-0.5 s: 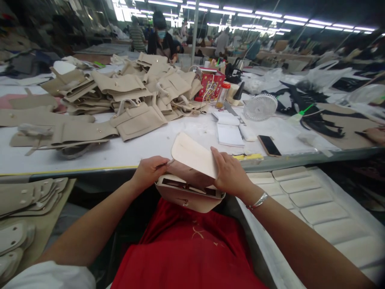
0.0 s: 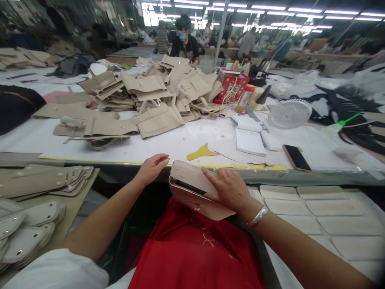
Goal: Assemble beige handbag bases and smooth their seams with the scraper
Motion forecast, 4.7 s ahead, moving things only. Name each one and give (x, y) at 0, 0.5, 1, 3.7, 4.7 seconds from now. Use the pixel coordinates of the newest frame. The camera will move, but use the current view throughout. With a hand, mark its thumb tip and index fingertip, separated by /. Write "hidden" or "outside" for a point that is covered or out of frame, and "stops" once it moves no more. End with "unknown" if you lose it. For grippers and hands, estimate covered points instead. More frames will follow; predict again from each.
beige handbag body: (199, 204) (191, 198) (203, 191) (203, 201) (202, 198)
cream handbag base panel: (196, 179) (193, 187) (204, 191) stops
left hand: (169, 161)/(169, 158) (175, 175)/(177, 163) (202, 210)/(205, 186) (175, 176)/(169, 182) (175, 168)/(170, 183)
right hand: (210, 194)/(207, 168) (207, 202)/(204, 182) (219, 184)/(216, 175) unknown

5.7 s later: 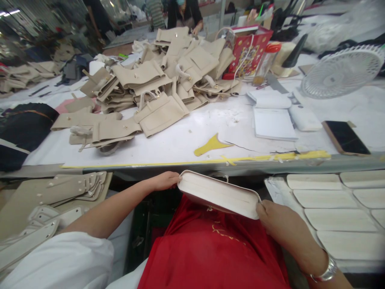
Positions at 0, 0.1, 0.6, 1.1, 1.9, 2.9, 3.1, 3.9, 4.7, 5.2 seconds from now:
beige handbag body: (215, 205) (216, 204) (217, 205) (217, 204) (217, 205) (210, 195) (206, 194) (210, 196) (215, 192) (218, 200)
cream handbag base panel: (219, 194) (219, 194) (219, 194) (220, 195) (220, 195) (211, 191) (208, 190) (211, 192) (215, 190) (220, 198)
left hand: (184, 175)/(178, 186) (183, 171)/(177, 186) (184, 179)/(178, 185) (184, 177)/(177, 182) (201, 189)/(193, 189) (236, 225)/(247, 209) (239, 230)/(248, 209) (183, 179)/(176, 181) (206, 179)/(207, 171) (227, 187)/(229, 191)
right hand: (265, 210)/(264, 216) (264, 211)/(263, 216) (265, 211)/(264, 216) (268, 214)/(263, 215) (262, 203)/(263, 215) (256, 202)/(261, 213) (250, 201)/(259, 213) (245, 200)/(258, 211) (252, 192)/(255, 186) (248, 194)/(243, 192)

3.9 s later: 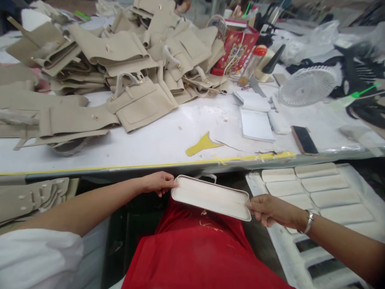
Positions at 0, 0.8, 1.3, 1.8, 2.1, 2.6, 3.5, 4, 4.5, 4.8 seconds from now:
beige handbag body: (210, 201) (214, 197) (218, 205) (216, 204) (214, 204) (211, 203) (211, 209) (213, 204) stops
cream handbag base panel: (211, 197) (215, 195) (220, 202) (218, 202) (216, 202) (211, 199) (212, 197) (215, 195) stops
left hand: (181, 185)/(170, 186) (207, 185)/(205, 175) (226, 191)/(227, 195) unknown
right hand: (245, 203)/(254, 212) (249, 195)/(250, 188) (247, 197)/(240, 194) (236, 194)/(238, 195) (229, 194)/(234, 191) (197, 185)/(201, 181) (244, 220)/(241, 215) (246, 223)/(240, 220) (245, 216)/(246, 214) (242, 213)/(249, 222)

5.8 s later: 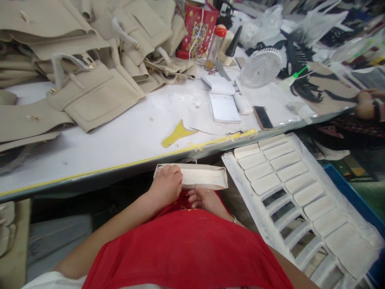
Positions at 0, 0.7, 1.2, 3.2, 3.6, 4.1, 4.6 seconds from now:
beige handbag body: (191, 185) (191, 188) (196, 191) (191, 192) (191, 190) (196, 194) (197, 196)
cream handbag base panel: (191, 176) (190, 177) (196, 181) (192, 184) (191, 183) (197, 186) (197, 187)
yellow scraper: (178, 134) (178, 134) (178, 134) hidden (229, 179) (223, 179) (225, 180)
left hand: (181, 182)/(180, 183) (163, 185)/(162, 186) (180, 194)/(181, 174) (219, 202)/(210, 175) (226, 204)/(220, 176) (228, 172)/(216, 173) (223, 171)/(214, 178)
right hand: (195, 186)/(189, 194) (169, 186)/(161, 197) (186, 152)/(182, 161) unknown

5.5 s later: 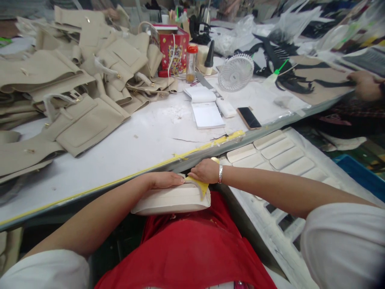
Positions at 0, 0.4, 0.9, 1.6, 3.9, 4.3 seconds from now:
beige handbag body: (172, 208) (170, 207) (177, 211) (170, 205) (159, 223) (157, 213)
cream handbag base panel: (172, 197) (169, 197) (176, 203) (170, 197) (160, 213) (156, 198)
yellow scraper: (203, 182) (188, 182) (241, 185) (227, 213) (220, 241) (188, 205)
left hand: (186, 183)/(183, 190) (173, 185)/(171, 189) (204, 187)/(204, 189) (202, 209)/(201, 182) (208, 214)/(212, 197) (113, 191)/(133, 182)
right hand: (188, 175)/(196, 175) (174, 177)/(182, 176) (234, 173)/(241, 182) (219, 209)/(215, 207) (208, 234)/(207, 235) (188, 208)/(194, 203)

